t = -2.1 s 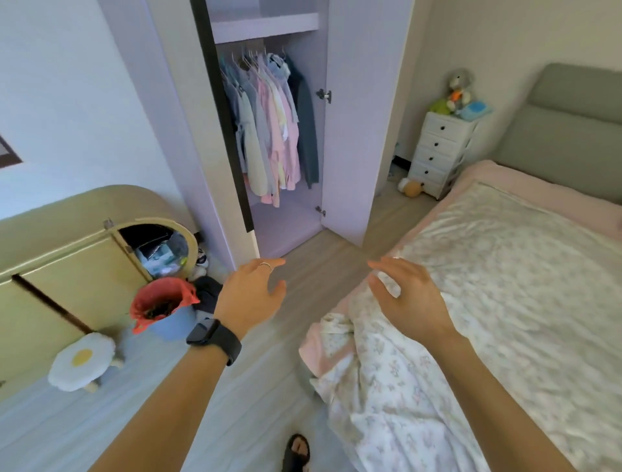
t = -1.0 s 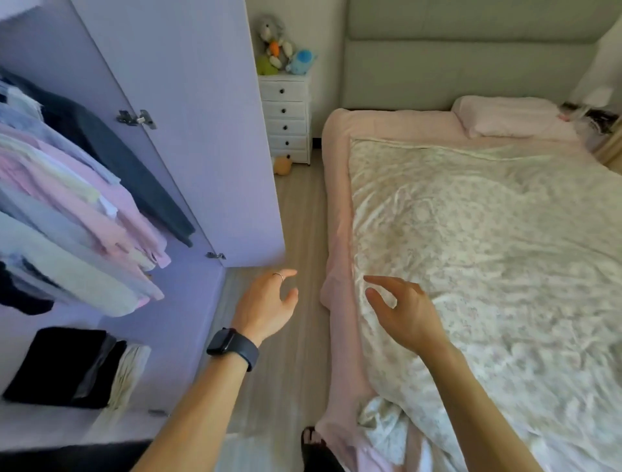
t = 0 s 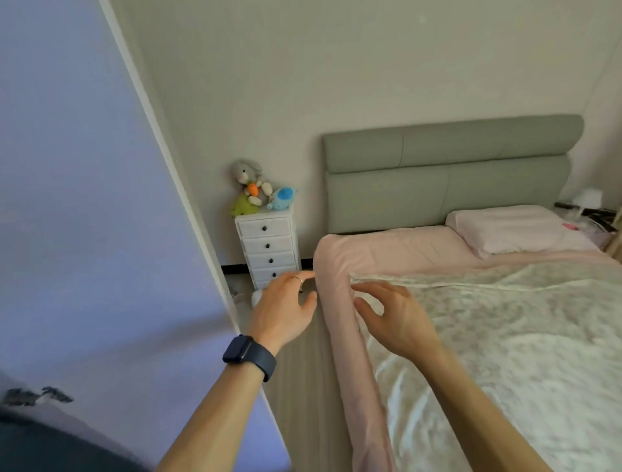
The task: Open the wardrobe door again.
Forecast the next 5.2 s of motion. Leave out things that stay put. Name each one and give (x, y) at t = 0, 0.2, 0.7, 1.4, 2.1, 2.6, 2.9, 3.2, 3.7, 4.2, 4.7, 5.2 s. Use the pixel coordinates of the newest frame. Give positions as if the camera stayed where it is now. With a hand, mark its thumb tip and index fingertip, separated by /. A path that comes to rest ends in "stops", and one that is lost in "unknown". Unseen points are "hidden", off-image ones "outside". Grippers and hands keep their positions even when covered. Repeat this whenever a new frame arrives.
wardrobe door with long black handle: hidden hidden (147, 233) (147, 233) outside (10, 55) (44, 51) (107, 55) (175, 110) (165, 121) (176, 103) (176, 103)
left hand: (312, 290)/(315, 271) (316, 253)/(318, 238) (282, 211)/(278, 202) (123, 181)/(102, 167) (74, 106)/(45, 72) (78, 113)/(44, 84) (95, 110)/(65, 78) (135, 109)/(113, 77) (177, 114)/(150, 74) (187, 133)/(173, 96) (199, 152)/(188, 119) (131, 151)/(103, 140)
right hand: (360, 301)/(352, 286) (358, 259)/(352, 248) (324, 203)/(319, 198) (151, 183)/(139, 175) (80, 109)/(68, 78) (81, 104)/(68, 73) (86, 105)/(72, 73) (107, 115)/(80, 87) (206, 172)/(159, 145) (228, 209)/(168, 180) (215, 211)/(178, 178) (126, 141)/(108, 119)

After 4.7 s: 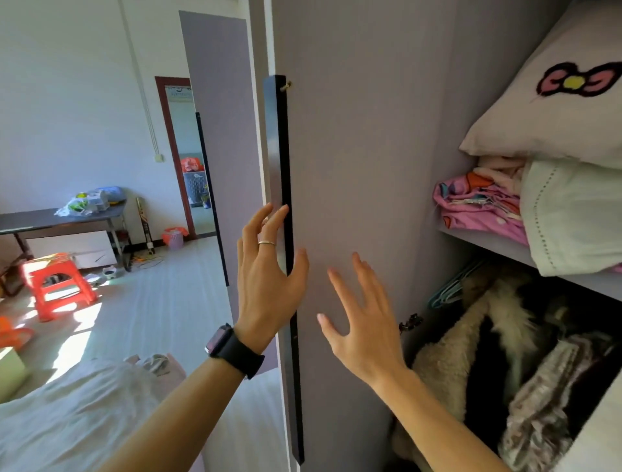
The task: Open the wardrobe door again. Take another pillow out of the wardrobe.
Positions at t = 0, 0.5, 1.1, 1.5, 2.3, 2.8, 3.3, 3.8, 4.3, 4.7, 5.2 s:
plain pale wood wardrobe door: (598, 443) (598, 443) outside outside hidden hidden hidden hidden hidden hidden hidden
pink pillow with bow patch: (564, 102) (564, 102) (564, 102) (564, 102) (564, 102) (564, 102) (564, 102) (564, 102) (564, 102) outside outside
left hand: (304, 248)/(286, 207) (590, 317)/(586, 273) outside outside unknown
right hand: (315, 315)/(332, 263) outside outside outside outside unknown

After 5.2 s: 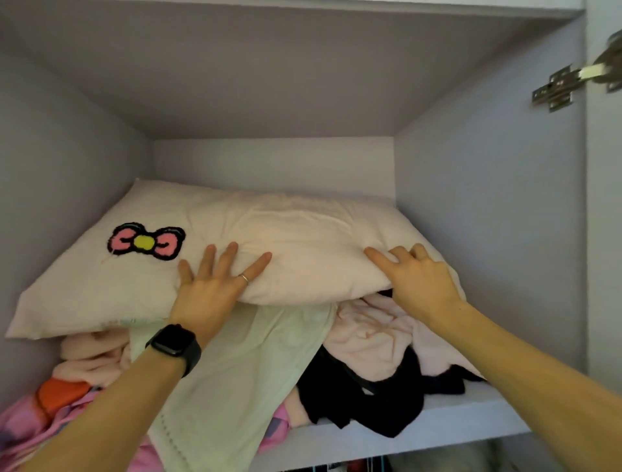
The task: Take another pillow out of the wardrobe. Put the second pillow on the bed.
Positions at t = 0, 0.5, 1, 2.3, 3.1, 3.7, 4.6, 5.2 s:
pink pillow with bow patch: (258, 253) (295, 333) (300, 383) (293, 417) hidden hidden hidden hidden
left hand: (221, 281)/(263, 249) (139, 411)/(207, 340) (211, 471)/(156, 428) outside unknown
right hand: (382, 283)/(368, 246) outside outside (373, 363)/(359, 309) outside unknown

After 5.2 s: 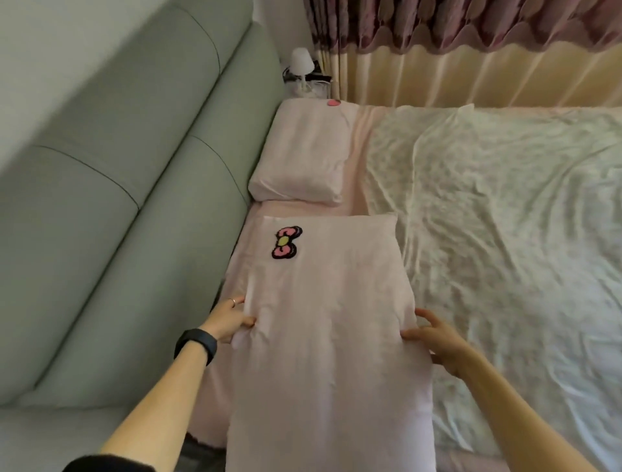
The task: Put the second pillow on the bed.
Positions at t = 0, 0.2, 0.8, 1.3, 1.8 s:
pink pillow with bow patch: (330, 341) (299, 311) (263, 274) (263, 273) (267, 278)
left hand: (253, 325)/(250, 300) (231, 300)/(231, 281) (221, 256)/(220, 245) (257, 270)/(247, 255) (260, 266)/(252, 255)
right hand: (400, 335)/(407, 312) (359, 305)/(369, 288) (306, 275)/(318, 269) (274, 280)/(283, 261) (273, 277)/(282, 263)

